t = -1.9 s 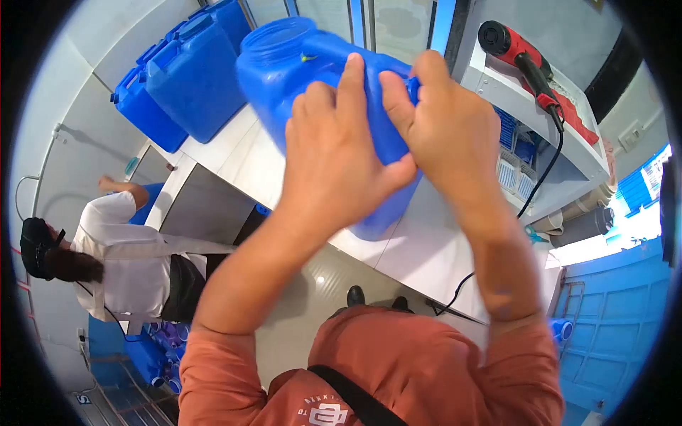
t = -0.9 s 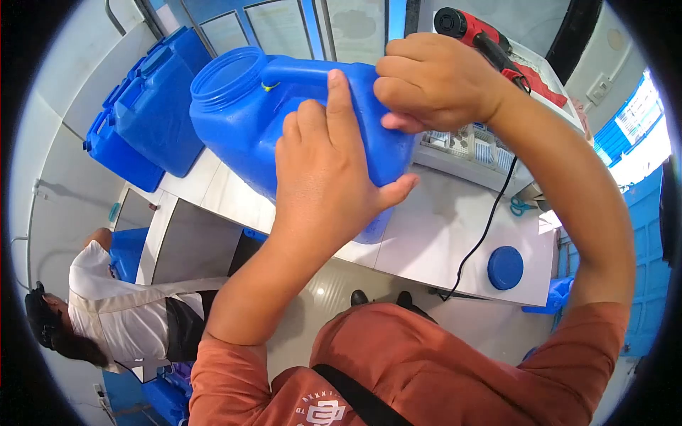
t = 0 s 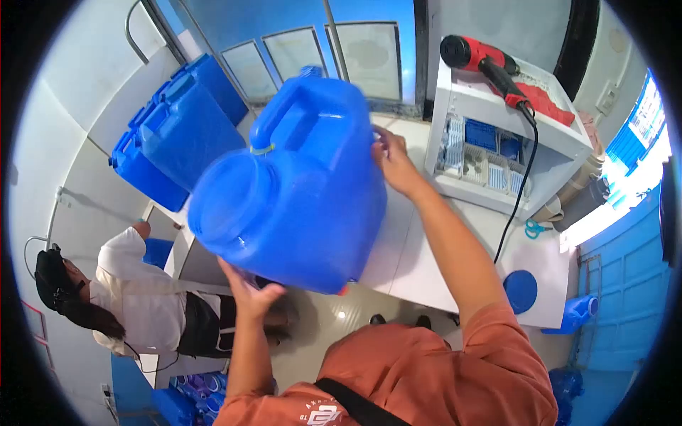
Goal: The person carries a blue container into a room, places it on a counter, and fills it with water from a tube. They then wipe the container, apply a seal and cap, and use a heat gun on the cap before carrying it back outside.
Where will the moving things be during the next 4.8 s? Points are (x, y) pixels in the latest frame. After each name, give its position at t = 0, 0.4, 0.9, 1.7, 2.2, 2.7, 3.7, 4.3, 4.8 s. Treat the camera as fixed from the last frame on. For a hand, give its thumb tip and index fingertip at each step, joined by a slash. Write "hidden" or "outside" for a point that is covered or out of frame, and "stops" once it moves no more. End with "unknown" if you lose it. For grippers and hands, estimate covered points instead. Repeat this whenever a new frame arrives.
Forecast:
open blue water container with orange spigot: (300, 192) (306, 159) (311, 139) (305, 144) stops
small blue screw cap: (310, 72) (262, 61) hidden hidden hidden hidden hidden hidden hidden
small printed shrink seal: hidden hidden hidden hidden (437, 235) (436, 256) (402, 227) (424, 229) (365, 239)
left hand: (283, 291)/(226, 240) (325, 223)/(263, 191) (320, 200)/(280, 170) (359, 205)/(378, 206) (407, 223)/(420, 237) (414, 247)/(418, 241) (389, 233)/(395, 223) (406, 231)/(400, 216) (355, 240)/(352, 241)
right hand: (368, 147)/(378, 128) (367, 146)/(369, 156) (362, 143)/(357, 138) (495, 171)/(501, 169) (438, 242)/(444, 224) (439, 264)/(436, 265) (411, 235)/(410, 215) (434, 223)/(425, 228) (499, 58)/(516, 62)

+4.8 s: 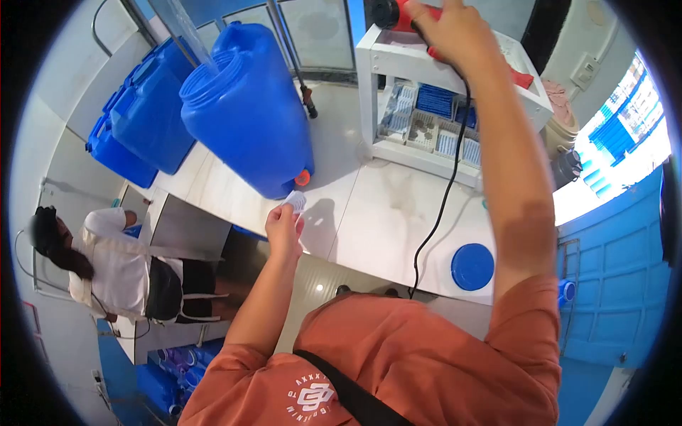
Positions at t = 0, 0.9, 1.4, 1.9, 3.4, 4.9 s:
red and black heat gun: (410, 16) (504, 115) (378, 194) (383, 183) (447, 21) (447, 21)
large round blue lid: (472, 266) (472, 266) (472, 266) (472, 266) (472, 266) (338, 177)
small printed shrink seal: (295, 201) (302, 179) stops
red cloth: (519, 77) (519, 77) (519, 77) (519, 77) (519, 77) (438, 101)
left hand: (290, 204)/(288, 205) (307, 184)/(290, 183) (313, 187)/(296, 177) (308, 199)/(291, 179) (404, 267)/(413, 249) (290, 164)/(330, 149)
right hand: (414, 9)/(443, 13) (483, 191)/(473, 145) (380, 229)/(381, 219) (382, 212)/(378, 206) (488, 218)/(504, 194) (462, 108)/(451, 87)

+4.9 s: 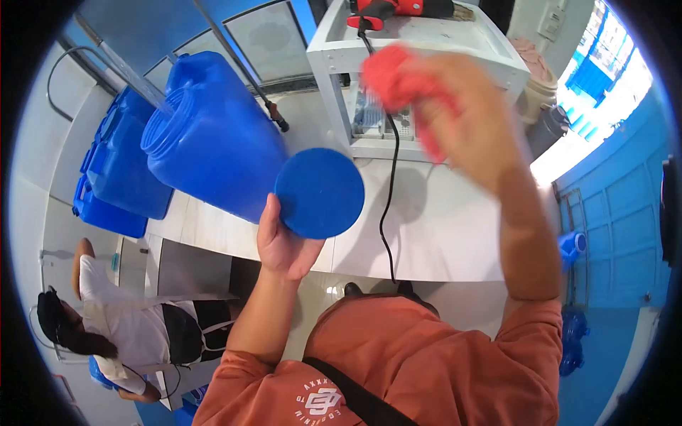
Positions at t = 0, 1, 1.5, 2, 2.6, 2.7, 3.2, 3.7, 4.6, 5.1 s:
large round blue lid: (319, 193) (353, 188) (365, 229) (302, 249) (293, 253) (299, 253) (356, 254) (365, 231) (338, 221) (342, 241)
large printed shrink seal band: hidden hidden hidden hidden hidden (413, 87) (377, 230) (396, 238) (337, 214) (340, 206)
red cloth: (405, 91) (370, 137) (462, 58) (471, 34) stops
left hand: (264, 195)/(302, 169) (346, 226)/(360, 145) (358, 274)/(359, 223) (306, 268)/(293, 261) (306, 263)/(286, 240) (308, 252)/(292, 227) (376, 216)/(380, 225) (391, 239)/(384, 232) (311, 244)/(313, 205) (290, 233)/(317, 208)
right hand: (431, 94)/(414, 74) (374, 144)/(370, 104) (506, 27)/(503, 13) (412, 117)/(412, 117) (393, 93)/(393, 90) (426, 87)/(422, 88) (393, 269)/(399, 251) (424, 218)/(415, 228) (378, 213)/(371, 213) (354, 218)/(343, 187)

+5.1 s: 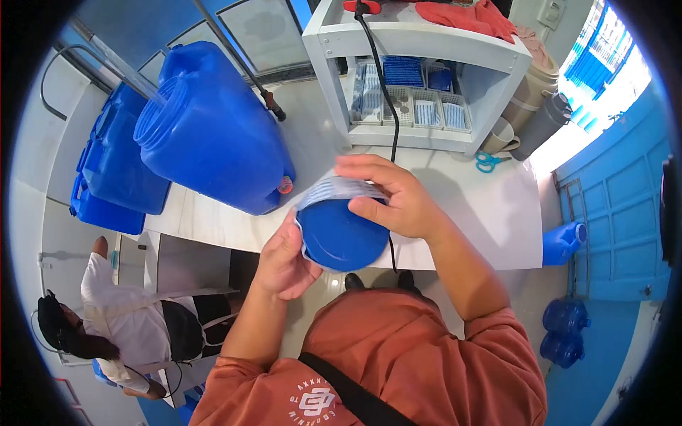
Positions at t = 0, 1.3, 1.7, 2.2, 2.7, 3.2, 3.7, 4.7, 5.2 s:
red and black heat gun: (362, 6) outside outside outside outside outside outside (479, 169) (496, 262)
large round blue lid: (342, 229) (294, 221) (269, 244) (274, 245) (272, 201) (330, 233) (294, 244) (272, 184) (287, 133)
large printed shrink seal band: (339, 192) (297, 265) (273, 279) (276, 283) (279, 248) (311, 232) (264, 239) (278, 228) (293, 169)
left hand: (287, 220)/(315, 195) (251, 254)/(272, 212) (235, 274)/(249, 238) (240, 275)/(254, 237) (222, 241)/(251, 195) (315, 296)/(311, 237) (286, 308)/(261, 244) (241, 223)/(258, 182) (221, 168)/(265, 127)
right hand: (354, 204)/(342, 172) outside outside (350, 2)/outside (327, 256)/(303, 210) (349, 230)/(329, 161) (301, 71)/(311, 20) (457, 234)/(463, 192) (482, 296)/(486, 271)

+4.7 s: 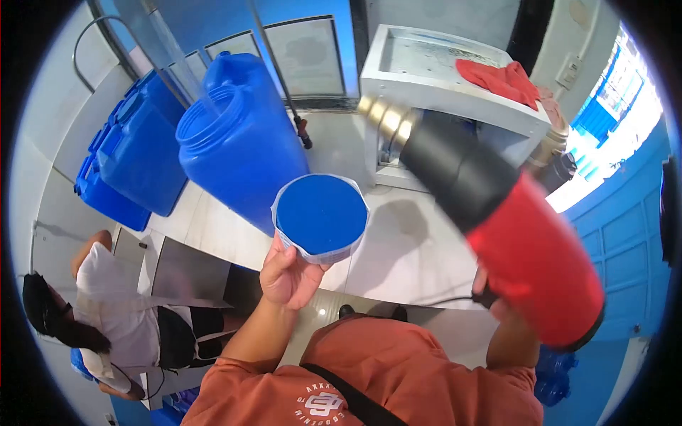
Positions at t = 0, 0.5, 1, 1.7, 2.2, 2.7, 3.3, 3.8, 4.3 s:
red and black heat gun: (506, 224) (504, 299) (453, 322) (472, 299) (499, 269) (500, 273) (492, 277) (483, 277) (516, 171)
large round blue lid: (321, 214) (335, 168) (333, 171) (330, 189) (340, 229) (363, 237) (348, 191) (352, 215) (336, 235)
large printed shrink seal band: (323, 256) (342, 203) (339, 207) (341, 230) (348, 279) (337, 239) (357, 232) (355, 250) (335, 256)
left hand: (290, 247)/(307, 209) (272, 189)/(322, 159) (282, 197)/(325, 161) (281, 197)/(322, 174) (277, 203)/(338, 187) (306, 232)/(355, 198) (310, 211)/(344, 194) (340, 226)/(333, 216) (317, 282)/(300, 259)
right hand: (489, 273)/(491, 240) (493, 326)/(498, 305) (469, 325)/(467, 310) (471, 318)/(465, 315) (498, 316)/(485, 294) (488, 313)/(490, 288) (502, 294)/(502, 284) (482, 318)/(488, 292) (520, 216)/(491, 204)

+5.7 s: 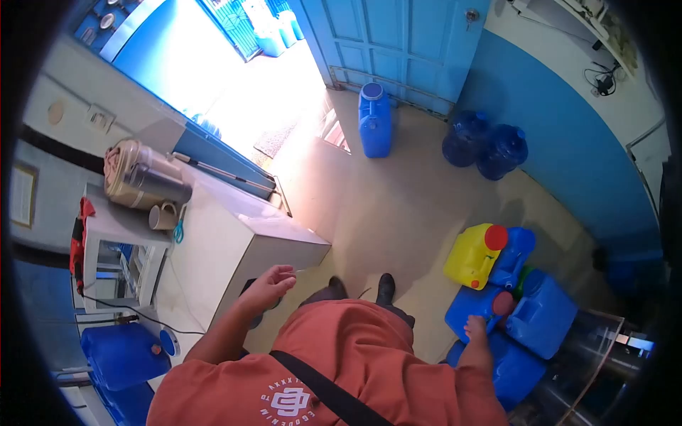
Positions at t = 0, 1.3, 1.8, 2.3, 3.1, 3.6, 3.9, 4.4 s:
capped blue water container: (374, 121) (372, 117) (339, 88) (275, 72) (208, 118) (182, 171) (161, 201) (147, 224)
left hand: (294, 280)/(292, 269) (243, 139)/(240, 149) (230, 107)/(229, 116) (194, 116)/(196, 124) (170, 193)/(174, 201) (147, 245)/(149, 252) (139, 250)/(144, 259) (136, 285)/(139, 289)
right hand: (469, 317)/(467, 319) (369, 114)/(374, 118) (337, 84)/(342, 85) (281, 72)/(284, 72) (211, 115)/(213, 113) (181, 168)/(183, 168) (159, 198)/(161, 198) (146, 225)/(148, 222)

